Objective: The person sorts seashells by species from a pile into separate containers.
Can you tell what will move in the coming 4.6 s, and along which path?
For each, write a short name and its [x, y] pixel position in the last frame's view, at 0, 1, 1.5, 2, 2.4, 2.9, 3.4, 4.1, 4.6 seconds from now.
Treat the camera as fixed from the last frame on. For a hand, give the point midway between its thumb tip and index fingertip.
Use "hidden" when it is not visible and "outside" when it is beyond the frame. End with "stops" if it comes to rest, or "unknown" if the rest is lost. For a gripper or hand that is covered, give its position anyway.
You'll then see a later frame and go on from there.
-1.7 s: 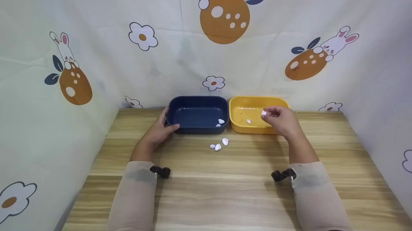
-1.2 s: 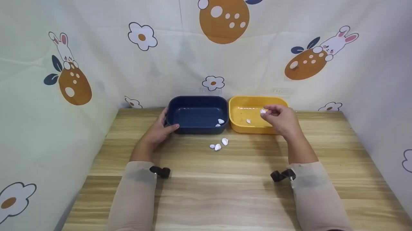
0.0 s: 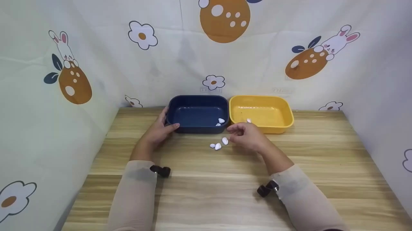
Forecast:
white oval seashell: [225, 141] [225, 144] [225, 145] [222, 135] [215, 123] [208, 113] hidden hidden [220, 124]
right hand: [226, 137] [222, 147] [223, 148] [220, 137] [213, 126] [206, 115] [205, 115] [216, 129] [217, 135]

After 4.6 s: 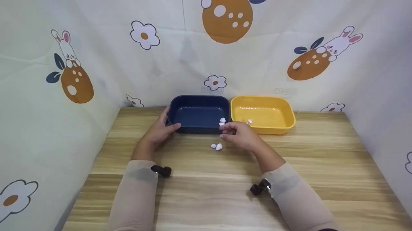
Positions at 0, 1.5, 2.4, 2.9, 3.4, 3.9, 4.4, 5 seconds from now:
white rounded seashell: [219, 147] [219, 146] [218, 138] [213, 133] [195, 154] stops
right hand: [218, 136] [216, 150] [215, 142] [214, 130] [214, 131] [212, 134] [212, 140] [209, 149]

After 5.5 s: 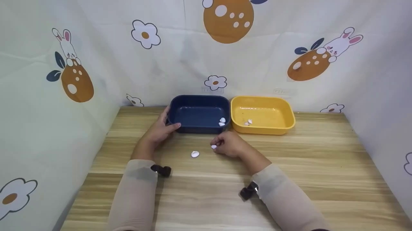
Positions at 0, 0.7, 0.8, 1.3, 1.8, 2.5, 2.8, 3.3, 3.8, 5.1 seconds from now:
tiny white seashell: [214, 147] [217, 138] [219, 135] [248, 116] [258, 113] hidden hidden hidden hidden hidden
right hand: [210, 150] [215, 142] [217, 138] [244, 119] [254, 116] [241, 119] [223, 128] [209, 136] [194, 146] [192, 157]

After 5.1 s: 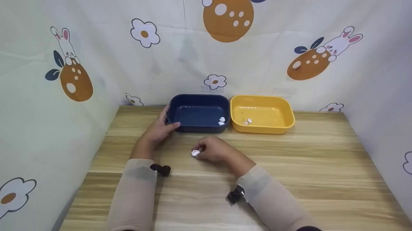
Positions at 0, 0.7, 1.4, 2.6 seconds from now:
white rounded seashell: [195, 153] [199, 127] [212, 124] [212, 124]
right hand: [192, 156] [196, 131] [201, 114] [224, 119]

